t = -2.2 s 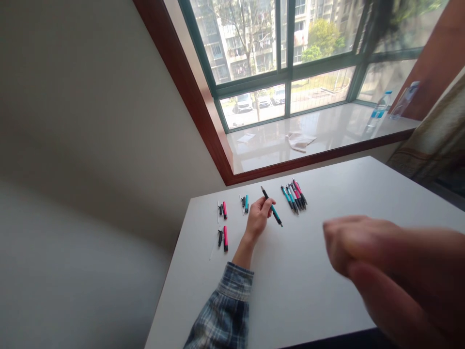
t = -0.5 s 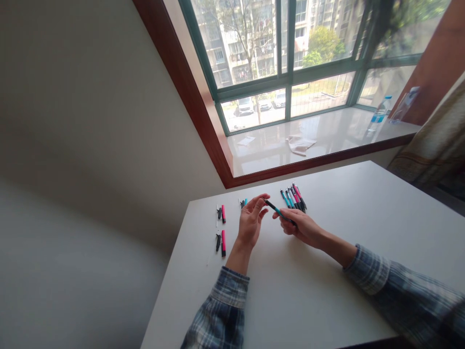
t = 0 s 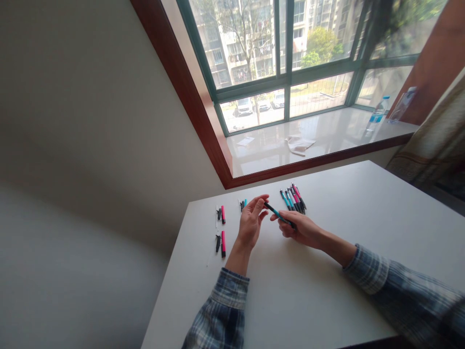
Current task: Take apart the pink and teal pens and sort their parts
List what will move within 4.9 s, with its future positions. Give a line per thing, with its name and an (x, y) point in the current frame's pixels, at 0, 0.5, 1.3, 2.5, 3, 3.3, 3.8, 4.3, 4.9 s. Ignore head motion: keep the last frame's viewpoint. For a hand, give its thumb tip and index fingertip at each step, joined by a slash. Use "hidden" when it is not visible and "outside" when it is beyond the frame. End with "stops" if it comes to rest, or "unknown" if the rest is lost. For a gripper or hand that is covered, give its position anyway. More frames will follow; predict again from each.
teal pen barrel: (279, 216) (277, 215) (279, 213) (279, 216) (272, 231) (268, 225) (275, 229) (273, 233) (276, 228)
black pen grip section: (270, 208) (267, 208) (269, 206) (268, 208) (264, 223) (262, 221) (263, 218) (262, 221) (265, 216)
left hand: (263, 199)/(266, 196) (262, 199)/(263, 201) (252, 195)/(252, 195) (253, 218)/(254, 214) (258, 220)/(263, 218) (260, 218)/(263, 218) (260, 219)/(274, 212) (261, 220)/(269, 224) (257, 217)/(272, 207)
right hand: (280, 211)/(273, 220) (279, 211)/(273, 220) (279, 213)/(274, 218) (279, 211)/(271, 220) (272, 224)/(266, 241) (271, 225)/(265, 236) (275, 227)/(279, 239) (272, 225)/(270, 242) (275, 224)/(273, 237)

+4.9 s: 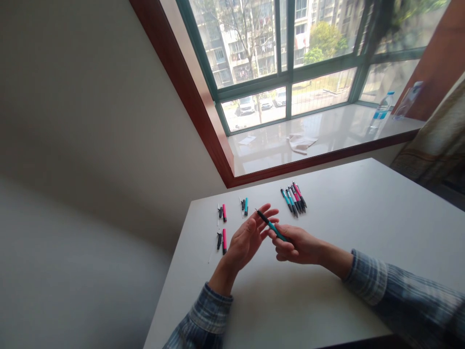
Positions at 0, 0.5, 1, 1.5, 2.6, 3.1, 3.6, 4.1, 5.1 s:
teal pen barrel: (274, 229) (271, 238) (273, 230) (269, 226) (269, 225) (270, 226) (270, 225) (270, 228) hidden
black pen grip section: (263, 217) (260, 227) (263, 218) (262, 218) (260, 219) (260, 219) (259, 217) (254, 215) (250, 218)
left hand: (255, 218)/(270, 207) (254, 223)/(266, 229) (259, 217)/(265, 211) (262, 218)/(265, 210) (262, 218)/(261, 215) (264, 220)/(263, 214) (265, 219)/(264, 218) (253, 214)/(255, 213) (253, 217)/(252, 213)
right hand: (273, 225)/(271, 239) (271, 229)/(274, 250) (271, 226)/(268, 236) (270, 227)/(267, 233) (270, 228)/(263, 225) (269, 229)/(262, 225) (270, 229)/(264, 228) (269, 231)/(261, 226) (271, 225)/(270, 232)

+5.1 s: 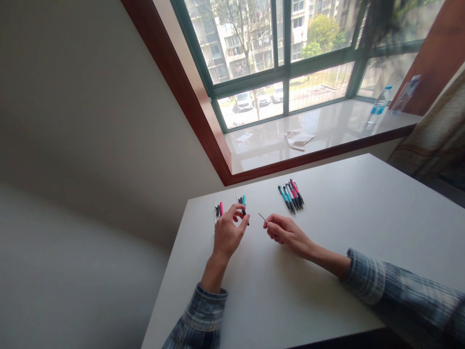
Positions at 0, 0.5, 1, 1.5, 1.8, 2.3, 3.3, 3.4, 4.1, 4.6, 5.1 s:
black pen grip section: (246, 217) (248, 228) (246, 228) (244, 225) (245, 226) stops
left hand: (249, 216)/(248, 211) (255, 225)/(255, 222) (251, 226)/(251, 218) (248, 221)/(250, 218) (247, 214)/(249, 213) (256, 215)/(256, 218) (246, 220)/(246, 222) (246, 221)/(247, 222) (241, 225)/(247, 215) (239, 228)/(248, 216) (261, 220)/(264, 222)

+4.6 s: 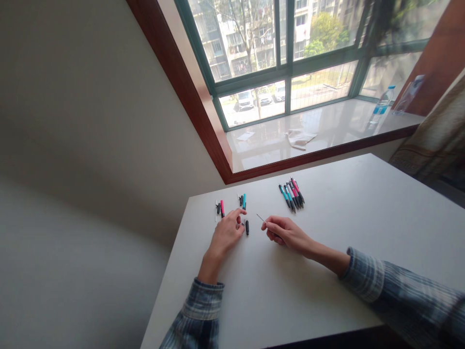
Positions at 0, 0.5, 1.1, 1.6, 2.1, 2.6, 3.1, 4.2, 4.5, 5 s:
teal pen barrel: hidden (273, 232) (270, 217) (274, 217) (278, 207) (263, 222) (256, 224) (257, 229) stops
thin white ink refill: (262, 219) (260, 220) (249, 223) (252, 231) (256, 232) (229, 222) (231, 219) (245, 221) (249, 221) (246, 224)
left hand: (239, 226)/(248, 215) (262, 218)/(264, 221) (247, 209)/(249, 215) (253, 214)/(251, 220) (257, 216)/(255, 220) (227, 208)/(224, 207) (226, 205)/(225, 205) (244, 205)/(244, 207) (249, 205)/(249, 208) (236, 207)/(235, 209)
right hand: (266, 223)/(263, 232) (269, 226)/(261, 231) (272, 214)/(270, 217) (271, 218)/(271, 218) (276, 210)/(272, 208) (265, 228)/(257, 221) (257, 238)/(252, 234) (253, 220)/(249, 221) (254, 217)/(254, 217) (252, 221)/(248, 222)

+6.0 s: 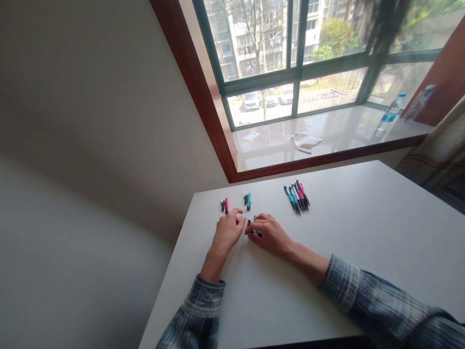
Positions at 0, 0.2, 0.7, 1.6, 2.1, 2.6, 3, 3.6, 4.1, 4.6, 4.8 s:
teal pen barrel: (259, 233) (259, 233) (255, 230) (252, 232) (246, 233) hidden hidden hidden hidden hidden hidden
black pen grip section: (249, 228) (249, 228) (249, 228) (248, 230) (239, 231) (239, 231) hidden hidden hidden hidden hidden
pink pen with black grip: (303, 193) (303, 193) (303, 193) (303, 193) (303, 193) (289, 196) (263, 194) (255, 200) (275, 193) (277, 195) (271, 201)
left hand: (247, 220)/(247, 215) (242, 221)/(244, 217) (242, 228)/(244, 232) (244, 228)/(245, 230) (243, 220)/(244, 223) (261, 201)/(262, 203) (256, 194)/(259, 194) (255, 193)/(262, 191) (261, 194)/(264, 192) (269, 200)/(270, 198) (261, 198)/(261, 198)
right hand: (250, 235)/(246, 237) (253, 229)/(251, 230) (261, 230)/(258, 231) (256, 232)/(253, 229) (262, 221)/(259, 219) (293, 197)/(292, 192) (277, 199)/(272, 199) (274, 213)/(265, 217) (278, 202)/(279, 202) (281, 201)/(282, 199) (281, 204)/(277, 203)

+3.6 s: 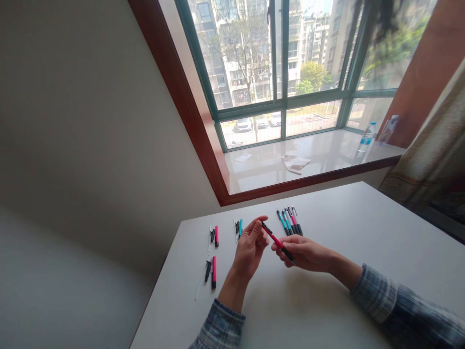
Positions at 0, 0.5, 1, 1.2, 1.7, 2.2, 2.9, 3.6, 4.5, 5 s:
pink pen with black grip: (277, 241) (293, 227) (294, 229) (287, 233) (281, 265) (280, 264) (281, 262) (283, 262) (282, 261) (284, 254)
left hand: (261, 221)/(267, 218) (267, 221)/(268, 218) (276, 228)/(276, 224) (267, 227)/(266, 226) (263, 235)/(272, 231) (266, 234)/(273, 237) (265, 235)/(264, 232) (266, 236)/(264, 232) (265, 235)/(262, 236) (263, 238)/(261, 232)
right hand: (283, 244)/(273, 248) (286, 230)/(286, 229) (288, 228)/(288, 226) (288, 232)/(283, 231) (283, 256)/(275, 263) (280, 258)/(275, 267) (281, 257)/(278, 262) (282, 255)/(276, 260) (282, 256)/(277, 260) (285, 250)/(277, 253)

